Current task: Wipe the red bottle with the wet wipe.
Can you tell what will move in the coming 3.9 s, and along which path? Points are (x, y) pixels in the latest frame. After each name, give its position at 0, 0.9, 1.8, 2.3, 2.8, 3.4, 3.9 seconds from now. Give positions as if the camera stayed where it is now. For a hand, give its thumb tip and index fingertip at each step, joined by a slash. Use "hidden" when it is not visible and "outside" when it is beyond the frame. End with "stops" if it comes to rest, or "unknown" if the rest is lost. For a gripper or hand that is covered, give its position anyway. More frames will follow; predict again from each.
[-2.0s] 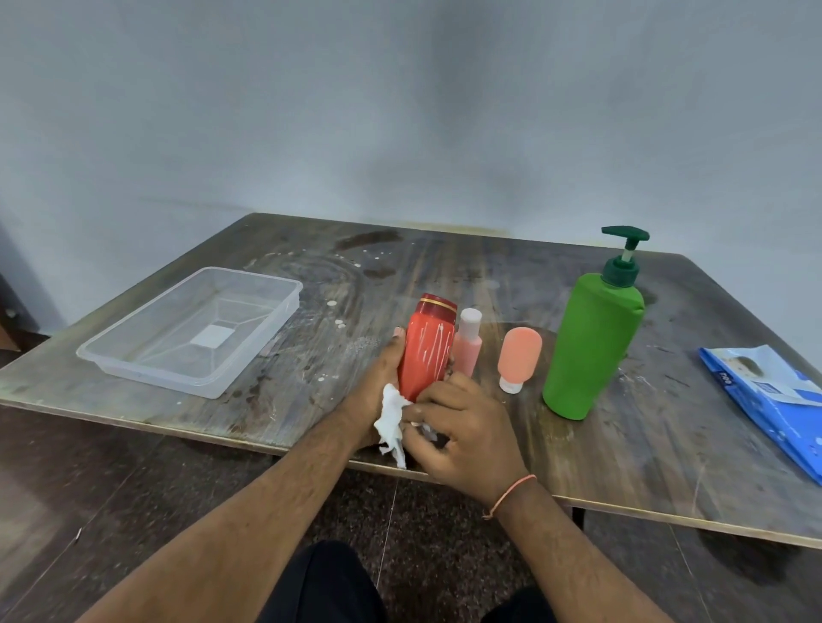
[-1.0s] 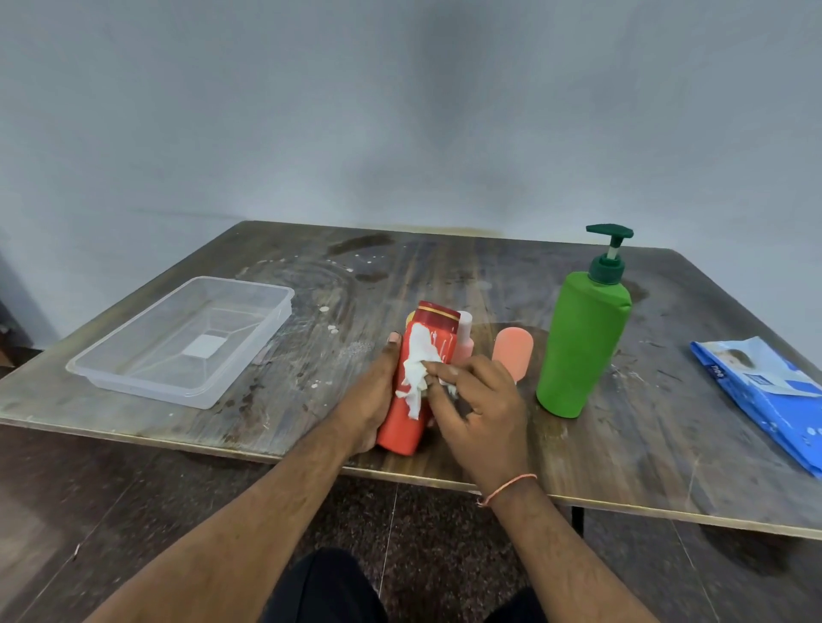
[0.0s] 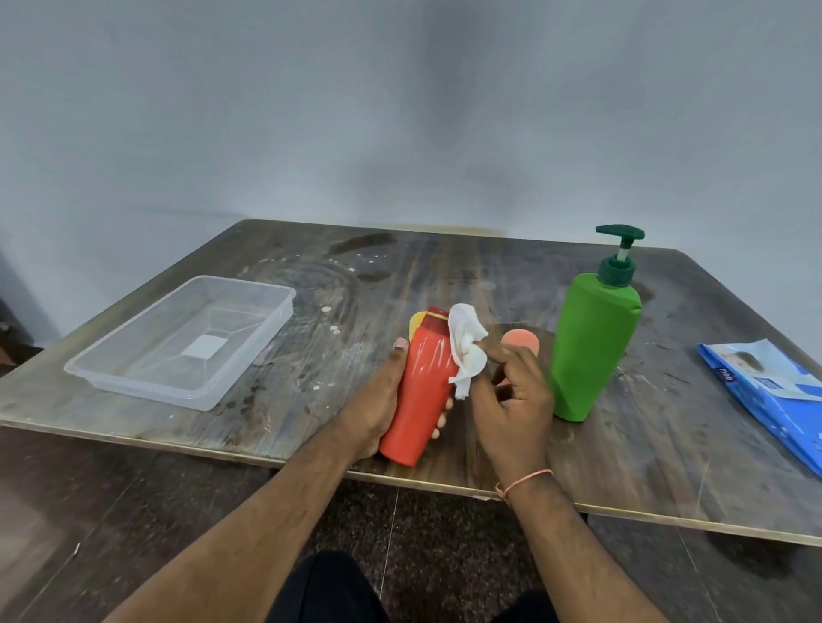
red bottle: (423, 388) (422, 391) (422, 390) (419, 392) (415, 396) (409, 401) (417, 387)
white wet wipe: (465, 346) (438, 360) (416, 379) (423, 328) (398, 402) (379, 341) (409, 306)
left hand: (401, 339)/(448, 389) (412, 344)/(444, 386) (418, 332)/(465, 370) (404, 344)/(446, 395) unknown
right hand: (479, 363)/(476, 345) (456, 376)/(450, 355) (444, 390)/(431, 374) (451, 342)/(436, 322) (417, 411)/(405, 401) (405, 354)/(395, 347) (435, 325)/(425, 308)

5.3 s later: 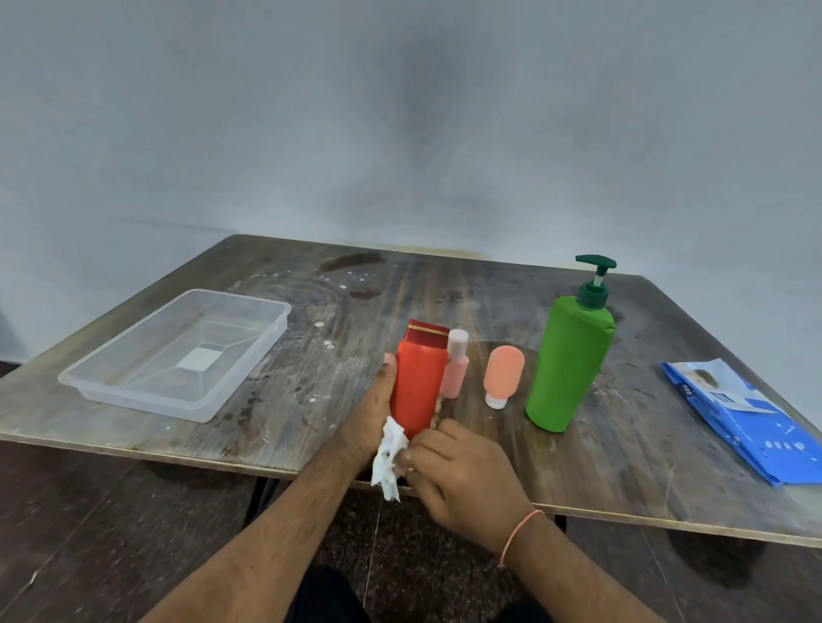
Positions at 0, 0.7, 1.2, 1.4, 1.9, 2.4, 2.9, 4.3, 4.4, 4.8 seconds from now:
red bottle: (416, 388) (415, 385) (409, 400) (408, 404) (407, 394) (406, 388) (401, 381) (367, 388) stops
white wet wipe: (388, 456) (390, 456) (395, 336) (385, 361) (416, 377) (423, 385) (399, 448) (409, 420) (398, 429) (407, 414)
left hand: (398, 351)/(444, 399) (396, 345)/(439, 394) (392, 356)/(437, 391) (415, 371)/(440, 384) (391, 361)/(433, 392) (386, 365)/(428, 386) (385, 353)/(426, 363) (321, 341)/(386, 350) stops
right hand: (411, 462)/(408, 461) (414, 458)/(404, 450) (418, 342)/(414, 330) (414, 371)/(409, 358) (442, 389)/(431, 377) (430, 405)/(432, 383) (411, 456)/(405, 444) (418, 438)/(418, 434) (409, 448)/(405, 438) (415, 433)/(415, 431)

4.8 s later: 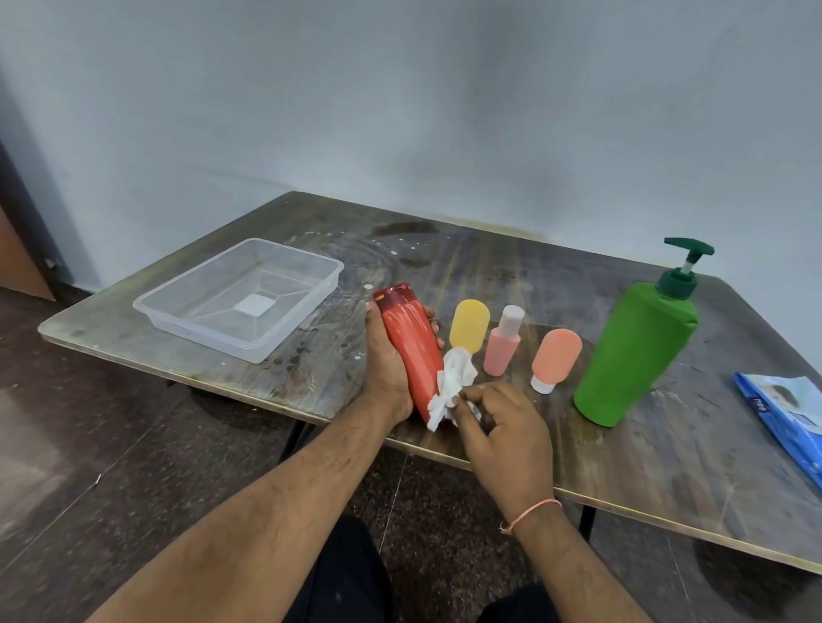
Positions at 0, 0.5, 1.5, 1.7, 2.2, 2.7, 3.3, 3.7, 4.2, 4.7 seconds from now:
white wet wipe: (452, 384) (421, 405) (424, 406) (443, 374) (447, 372) (440, 373) (424, 392) (428, 379) (427, 375) (423, 359)
left hand: (373, 300)/(436, 318) (374, 300)/(437, 319) (389, 303)/(449, 328) stops
right hand: (457, 404)/(458, 401) (431, 413)/(433, 406) (432, 416)/(432, 400) (451, 391)/(452, 380) (456, 388)/(457, 378) (449, 389)/(452, 377) (438, 403)/(440, 387) (439, 393)/(440, 376) (437, 388)/(438, 370) (440, 372)/(435, 362)

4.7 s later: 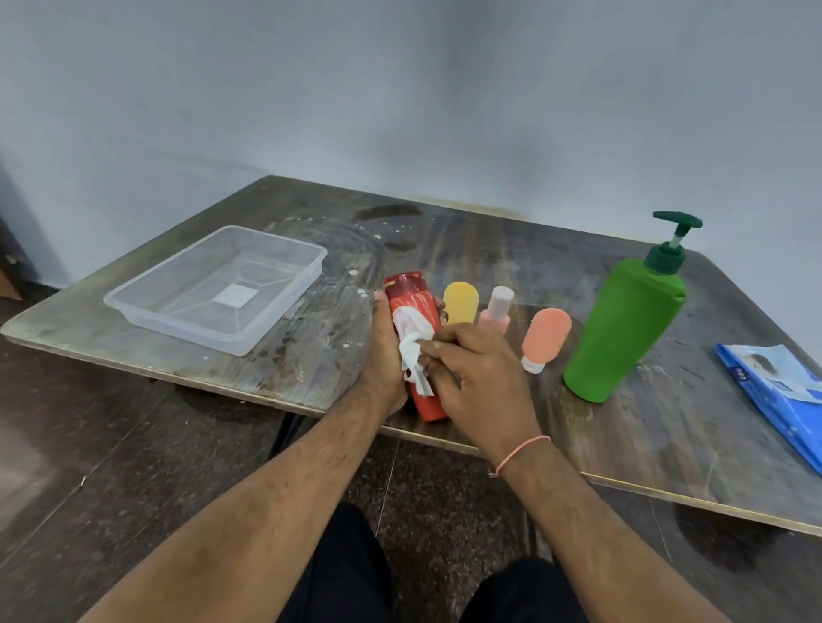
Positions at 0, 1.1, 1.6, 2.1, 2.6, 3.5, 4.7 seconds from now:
white wet wipe: (414, 344) (421, 377) (416, 359) (416, 346) (413, 332) (422, 349) (441, 310)
right hand: (431, 357)/(427, 347) (431, 389)/(417, 374) (430, 379)/(426, 386) (426, 359)/(437, 375) (424, 348)/(437, 365) (443, 370)/(446, 374) (463, 326)/(468, 333)

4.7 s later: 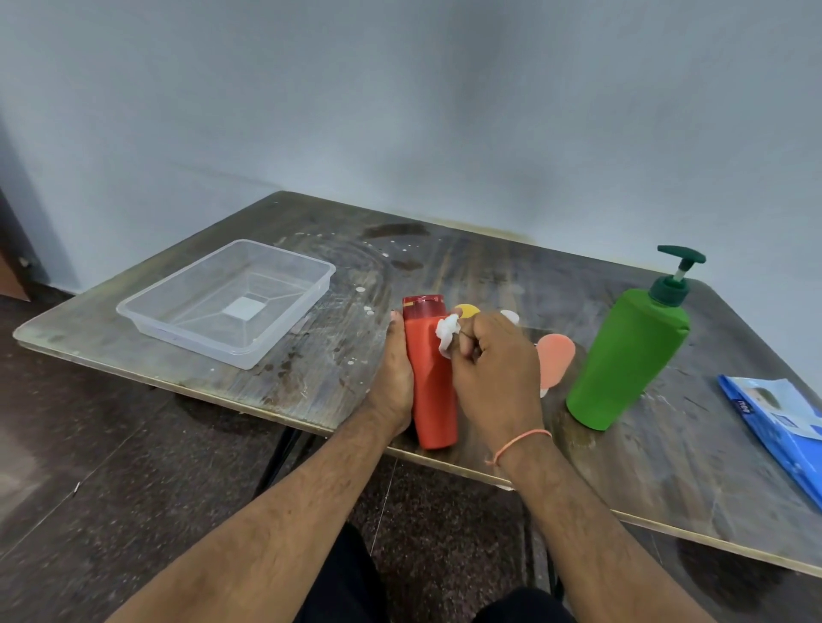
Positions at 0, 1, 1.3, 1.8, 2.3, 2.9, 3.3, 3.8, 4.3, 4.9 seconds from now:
red bottle: (430, 372) (429, 366) (433, 369) (434, 372) (431, 372) (449, 352) (467, 354) (460, 357) (470, 331) (465, 352)
white wet wipe: (447, 333) (449, 416) (442, 344) (441, 300) (431, 304) (482, 310) (512, 317) (481, 328) (453, 348) (505, 309)
left hand: (391, 315)/(455, 325) (397, 310)/(455, 317) (402, 311)/(463, 322) (397, 314)/(465, 325) (393, 322)/(453, 322) (480, 347)/(452, 305) (502, 380)/(475, 335) (482, 388)/(481, 368) (474, 382)/(476, 374) (496, 383)/(479, 358)
right hand: (468, 349)/(473, 357) (467, 433)/(473, 456) (464, 360)/(465, 376) (460, 316)/(456, 319) (454, 321)/(454, 339) (480, 327)/(505, 345) (511, 341)/(535, 355) (503, 352)/(498, 369) (474, 360)/(465, 377) (520, 330)/(519, 337)

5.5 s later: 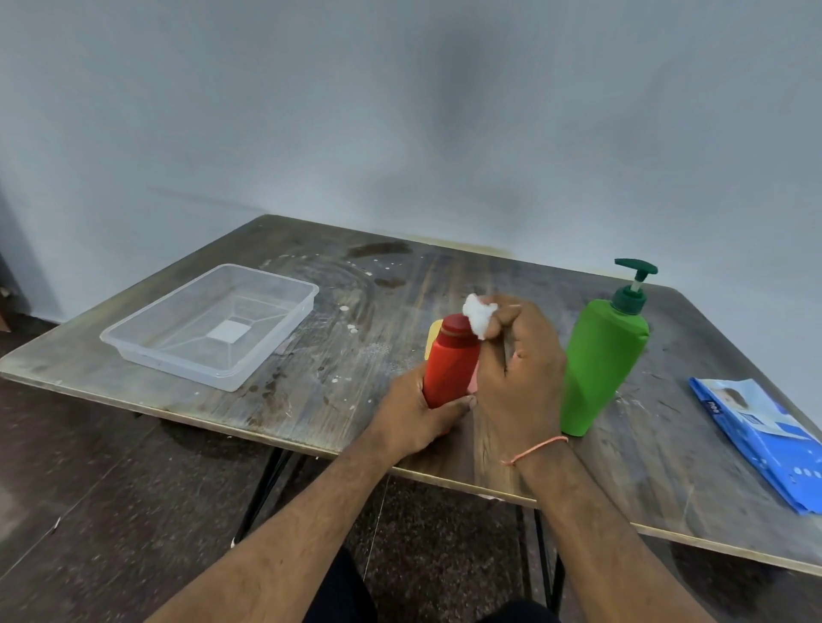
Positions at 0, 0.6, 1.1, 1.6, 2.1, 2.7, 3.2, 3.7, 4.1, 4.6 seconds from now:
red bottle: (450, 367) (444, 369) (439, 368) (443, 368) (440, 358) (437, 357) (441, 371) (429, 362) stops
white wet wipe: (479, 315) (452, 321) (446, 322) (462, 311) (435, 365) (426, 355) (447, 347) (427, 413) (430, 391) (425, 431)
left hand: (476, 400)/(462, 380) (469, 402)/(459, 385) (467, 403)/(457, 387) (472, 399)/(462, 376) (458, 401)/(459, 384) (449, 404)/(451, 390) (484, 420)/(464, 368) (408, 336)/(452, 358) (416, 339)/(453, 356) (415, 338)/(461, 368)
right hand: (500, 336)/(491, 332) (480, 335)/(466, 332) (475, 335)/(463, 333) (474, 317)/(471, 312) (447, 377)/(444, 370) (450, 374)/(436, 360) (469, 359)/(458, 345) (444, 422)/(430, 415) (448, 398)/(435, 391) (438, 436)/(426, 431)

